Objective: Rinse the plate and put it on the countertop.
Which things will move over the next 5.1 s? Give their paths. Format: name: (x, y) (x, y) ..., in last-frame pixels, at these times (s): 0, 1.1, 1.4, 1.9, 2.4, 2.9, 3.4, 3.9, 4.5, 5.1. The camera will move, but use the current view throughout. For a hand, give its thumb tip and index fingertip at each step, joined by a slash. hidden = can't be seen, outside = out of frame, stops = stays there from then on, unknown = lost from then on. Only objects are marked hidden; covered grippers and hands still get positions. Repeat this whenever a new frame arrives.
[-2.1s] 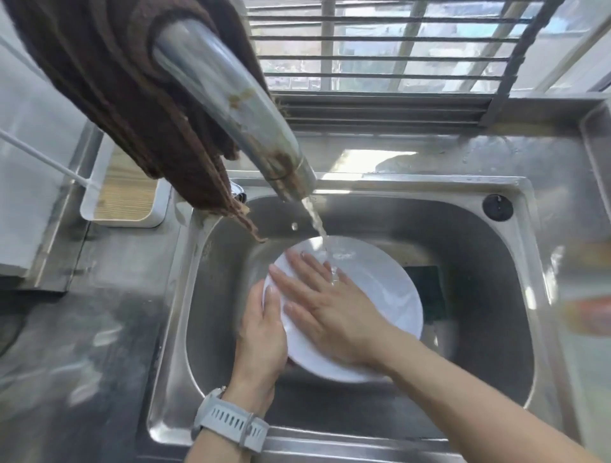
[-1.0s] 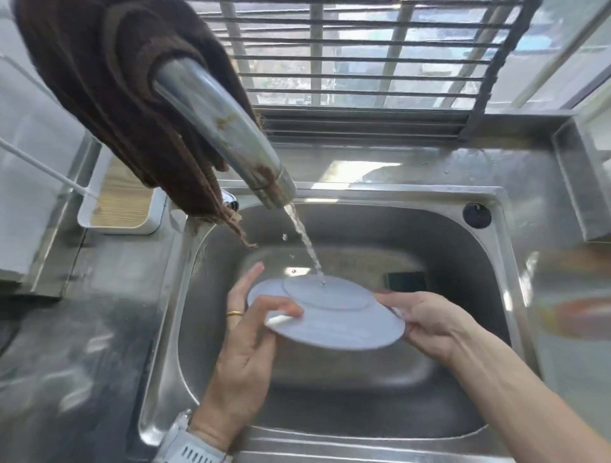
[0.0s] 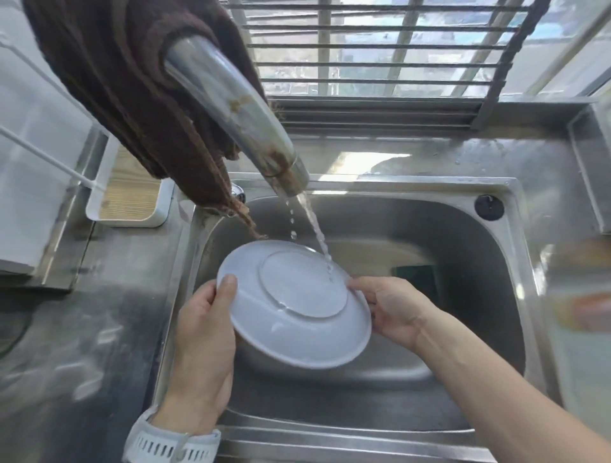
white round plate: (295, 304) (303, 306) (343, 280) (331, 296) (369, 286) (336, 286) (372, 292) (381, 308) hidden hidden
left hand: (233, 277)/(253, 280) (240, 284)/(260, 305) (261, 239)/(286, 263) (245, 246)/(256, 300) (296, 283)/(290, 265) (295, 241)/(297, 236) (289, 289)/(302, 292) (295, 310)/(292, 298) unknown
right hand: (345, 290)/(339, 292) (331, 242)/(334, 233) (388, 245)/(397, 251) (367, 268)/(370, 274) (429, 257)/(426, 233) (384, 285)/(376, 282) (433, 260)/(429, 251) (459, 302)/(466, 309) unknown

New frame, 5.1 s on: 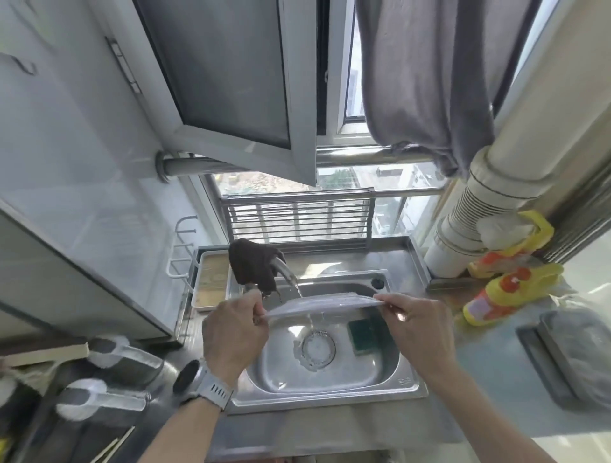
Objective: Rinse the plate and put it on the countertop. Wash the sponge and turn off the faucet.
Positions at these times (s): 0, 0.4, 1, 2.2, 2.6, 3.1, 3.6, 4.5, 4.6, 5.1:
white round plate: (323, 305) (318, 322) (389, 320) (462, 363) (471, 361) stops
green sponge: (363, 335) (363, 335) (363, 335) (363, 335) (363, 335) (363, 335) (363, 335) (363, 335) (359, 330) (357, 316)
yellow dish soap bottle with red pump: (508, 294) (508, 294) (508, 294) (508, 294) (508, 294) (512, 278) (412, 238) stops
left hand: (260, 312)/(258, 317) (259, 332)/(258, 336) (341, 307)/(338, 309) (432, 330)/(430, 326) (483, 295)/(473, 284) (507, 264)/(499, 258) (396, 235)/(403, 235) (354, 305)/(358, 304) (348, 317)/(351, 318) (339, 326)/(343, 326)
right hand: (384, 304)/(378, 296) (374, 324)/(370, 314) (444, 338)/(441, 332) (521, 361)/(525, 360) (567, 282)/(567, 253) (554, 269)/(549, 258) (426, 225)/(430, 226) (363, 322)/(371, 317) (360, 330)/(368, 322) (358, 329)/(364, 307)

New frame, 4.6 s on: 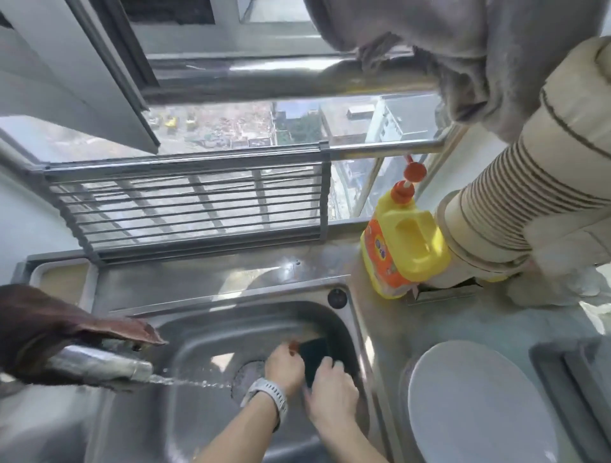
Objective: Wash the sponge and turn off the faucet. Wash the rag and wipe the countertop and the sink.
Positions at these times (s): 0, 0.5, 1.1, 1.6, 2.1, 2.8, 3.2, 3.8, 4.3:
dark brown rag: (52, 334) (52, 334) (52, 334) (67, 329) outside (151, 415) (210, 409) (197, 393) (210, 400)
green sponge: (314, 355) (310, 338) (314, 263) (324, 262) stops
left hand: (294, 353)/(300, 350) (282, 362)/(287, 360) (261, 406)/(267, 406) (10, 364)/(85, 354) outside (148, 390)/(180, 404) (184, 411)/(214, 395) (183, 421)/(190, 367) (182, 406)/(178, 387)
right hand: (310, 379)/(324, 360) (306, 383)/(317, 340) (326, 274)/(310, 254) (50, 292)/(98, 340) outside (154, 461)/(137, 409) (201, 375)/(204, 399) (180, 427)/(169, 408) (166, 405)/(160, 420)

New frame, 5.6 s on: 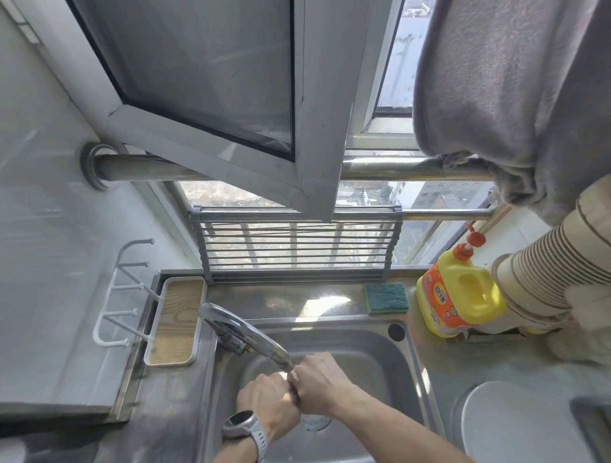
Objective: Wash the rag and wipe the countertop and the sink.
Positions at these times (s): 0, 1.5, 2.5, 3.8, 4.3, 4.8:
white round plate: (520, 426) (520, 426) (587, 462) hidden hidden hidden
dark brown rag: (292, 384) (445, 344) (467, 377) hidden hidden hidden
left hand: (288, 392)/(281, 390) (421, 369)/(430, 351) (456, 387)/(461, 359) unknown
right hand: (295, 391)/(307, 391) (470, 354)/(474, 344) outside unknown

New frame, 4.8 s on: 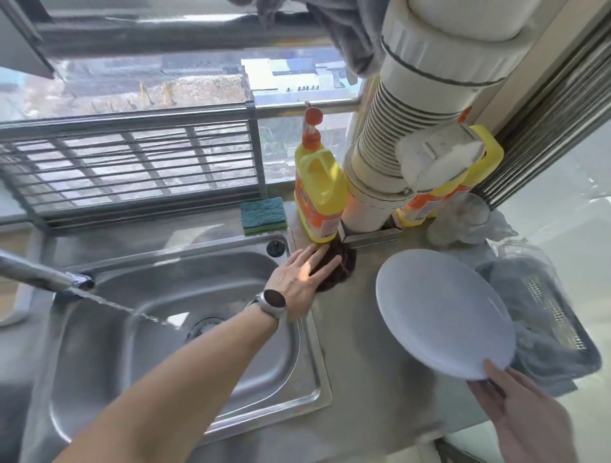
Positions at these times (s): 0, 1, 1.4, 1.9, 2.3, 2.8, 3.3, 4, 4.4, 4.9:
dark brown rag: hidden (350, 405) (304, 291) (260, 435) (205, 443) outside outside outside outside (8, 353)

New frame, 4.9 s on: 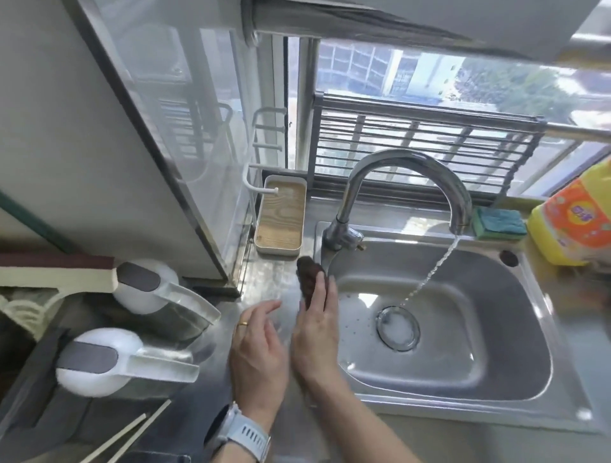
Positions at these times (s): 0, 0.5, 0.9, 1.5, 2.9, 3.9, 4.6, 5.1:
dark brown rag: (309, 277) (361, 360) (471, 341) hidden (322, 300) (391, 372) (500, 290) (481, 308)
left hand: (265, 324)/(278, 306) (318, 298)/(322, 282) (323, 296)/(343, 282) (324, 300)/(342, 288) (309, 284)/(315, 265) (316, 306)/(329, 290) (317, 303)/(328, 290) (314, 310)/(328, 292)
right hand: (302, 303)/(321, 274) (372, 399)/(369, 362) (477, 347)/(469, 323) (369, 209)/(355, 208) (332, 280)/(322, 287) (396, 390)/(392, 388) (518, 308)/(511, 304) (498, 320)/(491, 322)

